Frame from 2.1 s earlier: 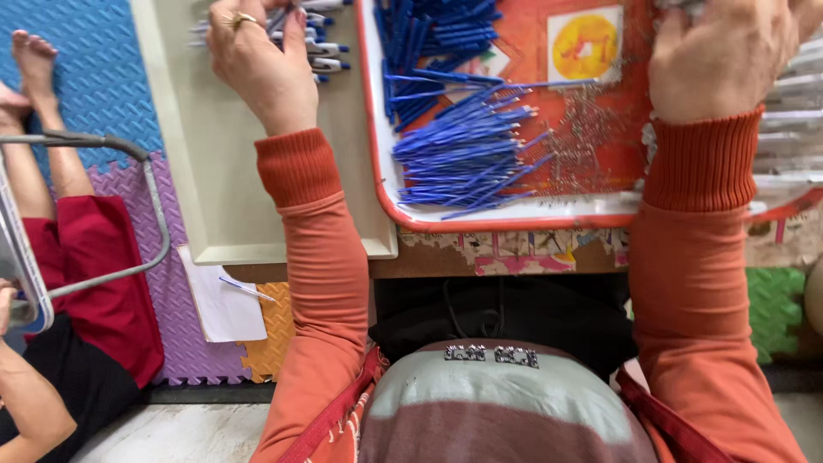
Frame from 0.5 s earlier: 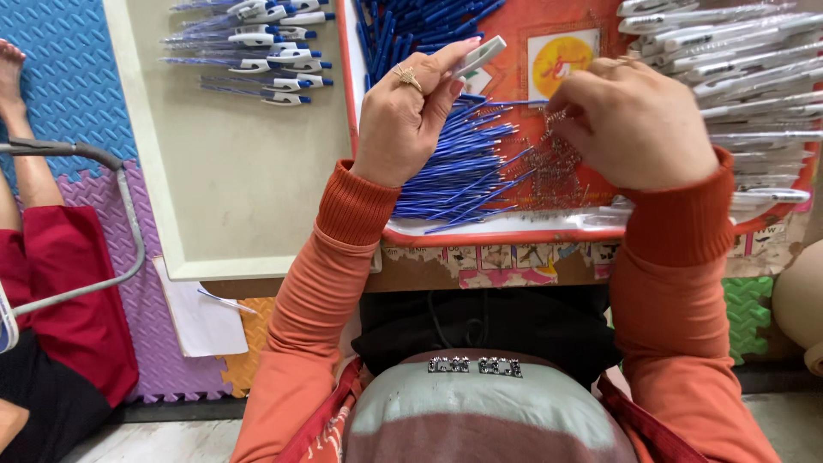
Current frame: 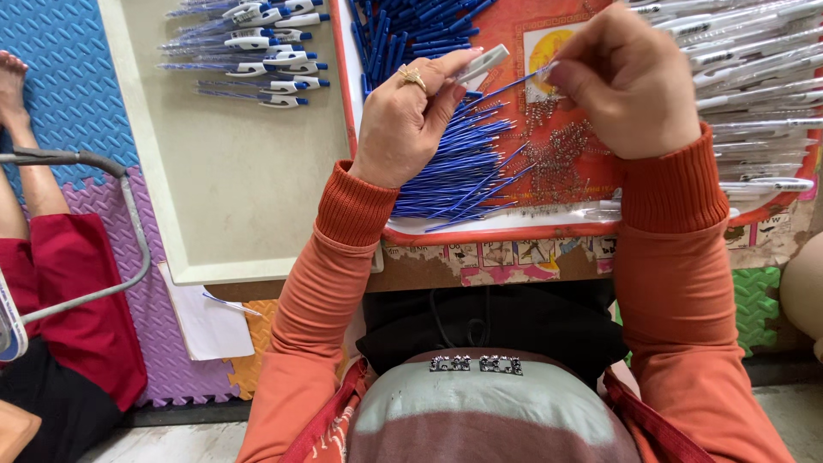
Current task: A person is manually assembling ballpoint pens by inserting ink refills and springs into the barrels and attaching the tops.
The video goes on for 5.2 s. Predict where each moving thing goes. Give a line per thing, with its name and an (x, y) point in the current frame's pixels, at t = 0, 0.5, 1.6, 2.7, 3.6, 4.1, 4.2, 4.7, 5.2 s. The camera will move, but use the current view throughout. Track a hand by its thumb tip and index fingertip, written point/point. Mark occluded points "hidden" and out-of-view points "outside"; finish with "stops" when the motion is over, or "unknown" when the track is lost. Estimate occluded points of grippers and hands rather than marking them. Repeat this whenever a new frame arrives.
white and clear pen barrel: (471, 71) (473, 77) (476, 76) (418, 39) (441, 46) (469, 74) (470, 77) (468, 77) hidden
thin blue ink refill: hidden hidden hidden (469, 105) (535, 72) (565, 38) (559, 42) (522, 43) hidden
small metal spring: (550, 68) (556, 30) (519, 57) hidden hidden hidden hidden hidden hidden
left hand: (461, 87)/(470, 51) (463, 89)/(473, 56) (463, 91)/(485, 58) (414, 63)/(430, 22) (430, 67)/(445, 27) (458, 92)/(478, 57) (460, 93)/(481, 63) (456, 90)/(476, 59) (391, 52)/(415, 62)
right hand: (554, 71)/(570, 65) (578, 35)/(568, 32) (529, 56)/(526, 53) (488, 80)/(501, 83) (528, 89)/(520, 89) (611, 22)/(635, 6) (597, 27)/(623, 9) (538, 59)/(526, 47) (466, 86)/(471, 76)

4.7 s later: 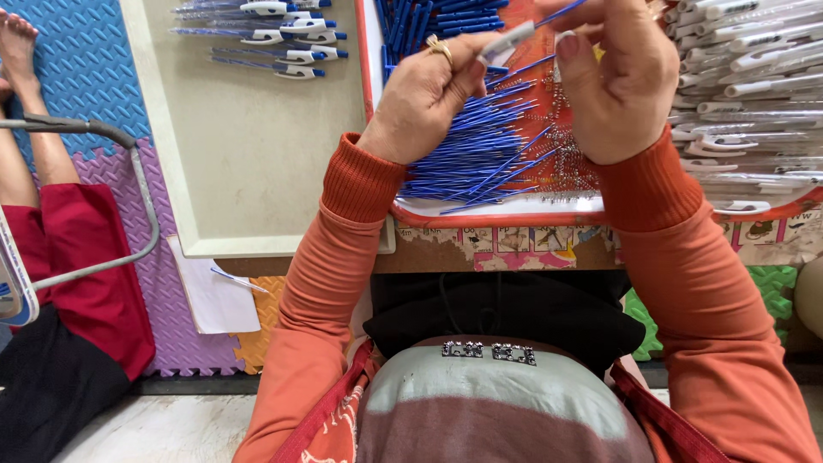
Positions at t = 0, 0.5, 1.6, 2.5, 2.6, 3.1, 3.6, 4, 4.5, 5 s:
white and clear pen barrel: (494, 51) hidden (482, 32) (504, 63) stops
blue pen plunger top: hidden (467, 66) (507, 45) (584, 21) (585, 22) (565, 30) (554, 38) (552, 38) (552, 47) hidden
left hand: (480, 66)/(502, 32) (415, 20)/(439, 33) (475, 53)/(495, 20) (493, 77)/(518, 49) (493, 79)/(517, 50) (491, 76)/(514, 43) (489, 76)/(508, 42) (489, 78)/(511, 44) (490, 82)/(511, 48) (493, 79)/(517, 45)
right hand: (573, 32)/(558, 20) (489, 63)/(495, 52) (521, 63)/(535, 60) (584, 12)/(586, 31) (575, 15)/(598, 38) (598, 4)/(600, 11) (573, 8)/(582, 29) (570, 15)/(570, 21) (571, 21)/(583, 46) (549, 28)/(552, 37)

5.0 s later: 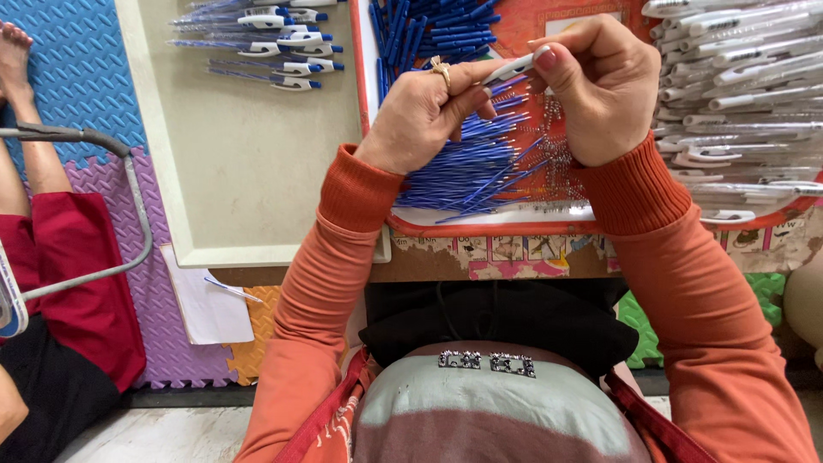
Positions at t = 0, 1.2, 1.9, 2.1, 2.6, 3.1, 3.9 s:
white and clear pen barrel: (495, 75) (512, 63) (512, 67) (513, 69) (513, 72) (502, 84) (267, 4)
left hand: (485, 92)/(508, 60) (483, 91)/(500, 56) (484, 95)/(506, 59) (485, 96)/(507, 61) (490, 94)/(508, 63) (494, 96)/(511, 79) (246, 21)/(255, 3)
right hand: (539, 45)/(541, 52) (579, 26)/(575, 45) (578, 34)/(572, 42) (573, 42)/(575, 48) (571, 48)/(567, 46) (541, 62)/(542, 57) outside

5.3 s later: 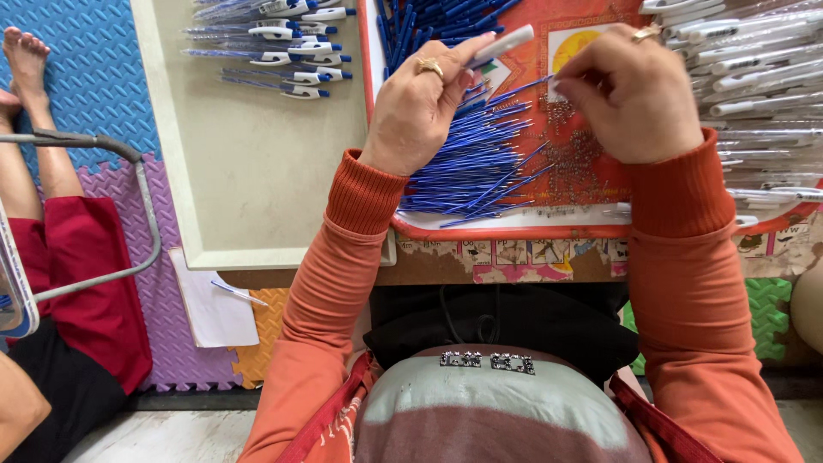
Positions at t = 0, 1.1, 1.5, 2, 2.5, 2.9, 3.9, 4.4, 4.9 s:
white and clear pen barrel: (486, 54) (499, 75) (501, 79) (463, 34) (481, 37) (491, 57) (507, 76) (508, 72) (500, 66)
thin blue ink refill: hidden hidden hidden hidden (505, 96) (615, 48) (601, 40) (562, 48) hidden
left hand: (468, 71)/(484, 31) (481, 85)/(504, 54) (482, 89)/(507, 57) (452, 60)/(466, 20) (459, 61)/(471, 20) (474, 74)/(492, 39) (494, 98)/(514, 62) (495, 97)/(512, 60) (486, 89)/(502, 54)
right hand: (562, 83)/(571, 78) (564, 77)/(563, 74) (565, 67)/(566, 62) (489, 132)/(491, 108) (519, 105)/(528, 103) (582, 68)/(587, 58) (585, 53)/(629, 7) (559, 66)/(525, 37) (554, 78)/(541, 15)

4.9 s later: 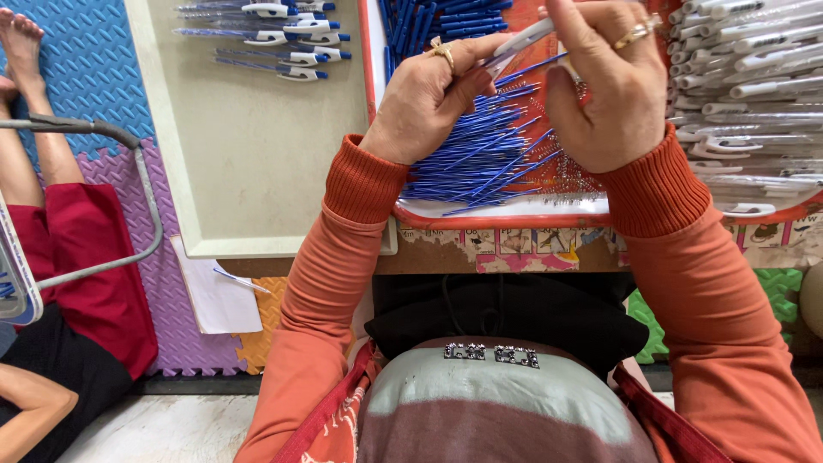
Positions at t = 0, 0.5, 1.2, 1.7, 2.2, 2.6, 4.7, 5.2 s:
white and clear pen barrel: (507, 49) (458, 35) (509, 94) (513, 104) (501, 107) (502, 108) (501, 89) (451, 45)
thin blue ink refill: hidden hidden hidden hidden (613, 40) (585, 45) (588, 39) hidden
left hand: (492, 73)/(509, 35) (464, 50)/(471, 9) (504, 116)/(525, 89) (501, 128)/(527, 101) (499, 119)/(524, 75) (499, 121)/(525, 83) (491, 110)/(515, 75) (448, 67)/(454, 66)
right hand: (564, 61)/outside (569, 51)/(539, 20) (562, 38)/(559, 33) unknown

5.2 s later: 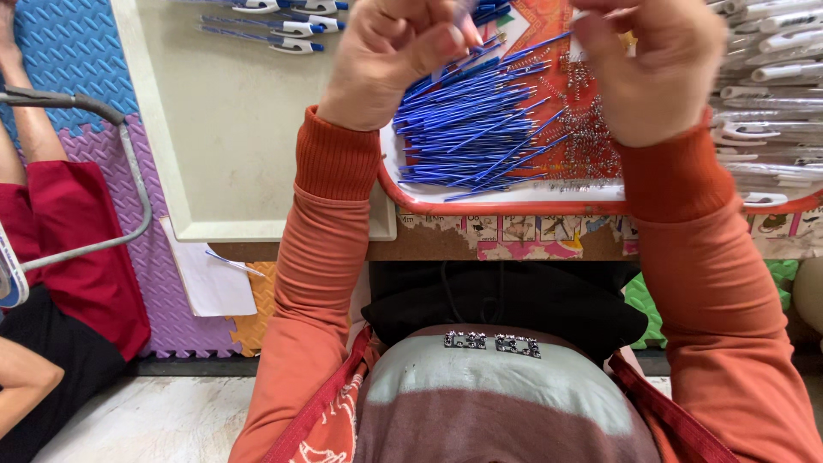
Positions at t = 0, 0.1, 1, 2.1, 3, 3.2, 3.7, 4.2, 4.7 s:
white and clear pen barrel: (460, 15) (439, 8) outside (500, 46) (496, 62) (495, 66) (497, 62) (496, 64) (502, 56)
blue pen plunger top: hidden hidden (470, 27) outside (569, 2) (572, 5) (562, 4) (559, 7) outside
left hand: (456, 40)/(462, 39) (428, 26)/(441, 6) outside (486, 69)/(509, 30) (487, 86)/(508, 51) (487, 91)/(508, 55) (492, 89)/(509, 53) (493, 89)/(509, 54) (489, 81)/(511, 47)
right hand: (594, 13)/(581, 9) (541, 21)/(533, 16) (489, 30)/(502, 20) outside outside/(577, 7) outside/(566, 2) outside/(579, 6) outside/(578, 21) outside

